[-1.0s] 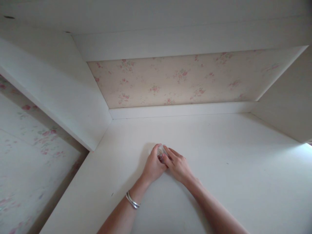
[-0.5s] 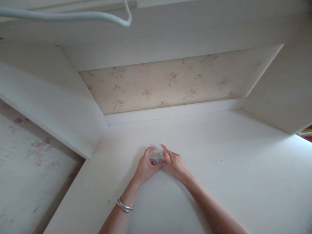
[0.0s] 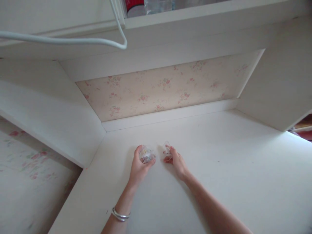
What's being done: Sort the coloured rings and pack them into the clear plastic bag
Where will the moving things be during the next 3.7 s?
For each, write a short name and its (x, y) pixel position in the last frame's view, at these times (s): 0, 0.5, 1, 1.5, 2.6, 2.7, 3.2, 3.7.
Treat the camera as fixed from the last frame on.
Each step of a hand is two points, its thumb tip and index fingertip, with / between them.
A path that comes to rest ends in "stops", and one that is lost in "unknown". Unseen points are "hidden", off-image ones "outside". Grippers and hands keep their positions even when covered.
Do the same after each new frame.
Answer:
clear plastic container: (146, 155) (127, 141) (127, 138) (154, 159) (154, 161) (154, 160) (155, 158) (158, 169)
clear plastic lid: (167, 150) (166, 150) (165, 149) (160, 153) (152, 159) (152, 158) (153, 157) (155, 166)
bunch of coloured rings: (146, 157) (138, 150) (132, 145) stops
left hand: (153, 158)/(143, 145) (123, 146)/(131, 135) (133, 143)/(126, 131) (162, 162)/(149, 150) (162, 168)/(149, 151) (160, 166)/(149, 151) (158, 167)/(149, 150) (151, 159)/(154, 157)
right hand: (172, 147)/(165, 146) (171, 148)/(163, 149) (169, 149)/(163, 148) (162, 160)/(163, 150) (159, 161)/(159, 156) (161, 159)/(159, 156) (161, 158)/(160, 151) (162, 156)/(159, 155)

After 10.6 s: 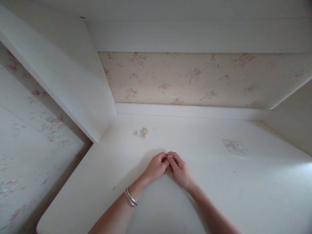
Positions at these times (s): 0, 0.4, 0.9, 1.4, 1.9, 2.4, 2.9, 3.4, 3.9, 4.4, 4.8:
bunch of coloured rings: (142, 133) (142, 133) (142, 133) (142, 133) (142, 133) (142, 133) (142, 133) (142, 133) (157, 140) (171, 147) (169, 147)
left hand: (171, 158)/(171, 162) (171, 158)/(171, 162) (171, 158)/(171, 162) (171, 158)/(171, 162) (171, 158)/(171, 162) (171, 158)/(171, 162) (172, 157)/(171, 164) (147, 137)/(148, 133) (156, 130)/(154, 126) (170, 143)/(171, 140) (166, 152)/(168, 148)
right hand: (169, 157)/(165, 156) (170, 157)/(165, 156) (169, 157)/(165, 156) (170, 157)/(165, 156) (169, 157)/(165, 156) (169, 157)/(165, 156) (177, 153)/(171, 151) (195, 154)/(192, 153) (193, 156)/(187, 154) stops

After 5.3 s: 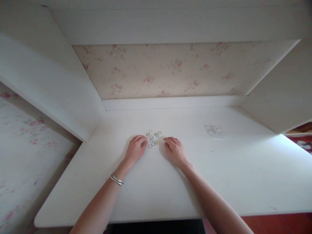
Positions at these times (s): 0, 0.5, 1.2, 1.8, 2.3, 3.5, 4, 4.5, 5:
bunch of coloured rings: (154, 138) (151, 138) (165, 137) stops
left hand: (146, 141)/(149, 138) (148, 146)/(150, 146) (149, 146)/(151, 147) (147, 143)/(149, 144) (143, 142)/(145, 143) (151, 143)/(152, 143) (148, 144)/(149, 145) (144, 161)/(146, 163) (146, 160)/(146, 161)
right hand: (167, 143)/(163, 139) (164, 137)/(160, 136) (175, 139)/(171, 137) (169, 141)/(167, 141) (155, 149)/(153, 149) (159, 147)/(156, 149) (158, 148)/(157, 149) (157, 146)/(155, 144) (155, 146)/(154, 145)

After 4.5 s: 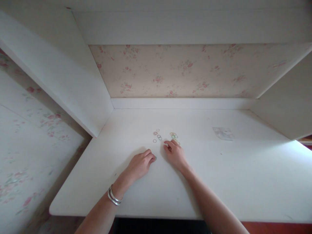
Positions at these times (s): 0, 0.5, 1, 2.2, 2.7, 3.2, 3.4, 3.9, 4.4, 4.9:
left hand: (154, 159)/(155, 161) (155, 158)/(155, 159) (156, 157)/(156, 156) (148, 149)/(149, 150) (149, 147)/(150, 148) (155, 143)/(155, 143) (154, 143)/(154, 145) (154, 144)/(154, 145) (152, 142)/(154, 143) (157, 139)/(157, 140)
right hand: (166, 146)/(163, 143) (164, 145)/(162, 144) (170, 142)/(168, 140) (156, 155)/(154, 156) (164, 148)/(161, 149) (176, 140)/(172, 141) (175, 140)/(171, 142) (175, 140)/(172, 141) (179, 139)/(177, 141) (176, 142)/(173, 144)

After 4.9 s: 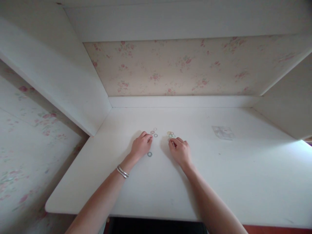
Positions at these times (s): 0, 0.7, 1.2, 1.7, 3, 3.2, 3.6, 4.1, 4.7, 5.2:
dark ring: hidden hidden hidden (148, 142) (149, 153) (149, 153) (149, 154) hidden hidden hidden
dark ring: (156, 135) (157, 135) (154, 143) (150, 153) (149, 154) (149, 154) (149, 154) hidden hidden hidden
left hand: (153, 139)/(153, 139) (159, 137)/(158, 135) (155, 138)/(156, 140) (149, 155)/(150, 156) (146, 151)/(149, 151) (144, 147)/(146, 146) (145, 148)/(147, 147) (168, 142)/(168, 142) (170, 142)/(171, 143) (168, 140)/(168, 141)
right hand: (172, 141)/(169, 143) (173, 140)/(170, 143) (171, 142)/(168, 144) (167, 144)/(164, 145) (154, 152)/(152, 153) (153, 154)/(150, 156) (156, 152)/(153, 153) (184, 136)/(182, 136) (182, 136)/(179, 137) (181, 137)/(178, 137)

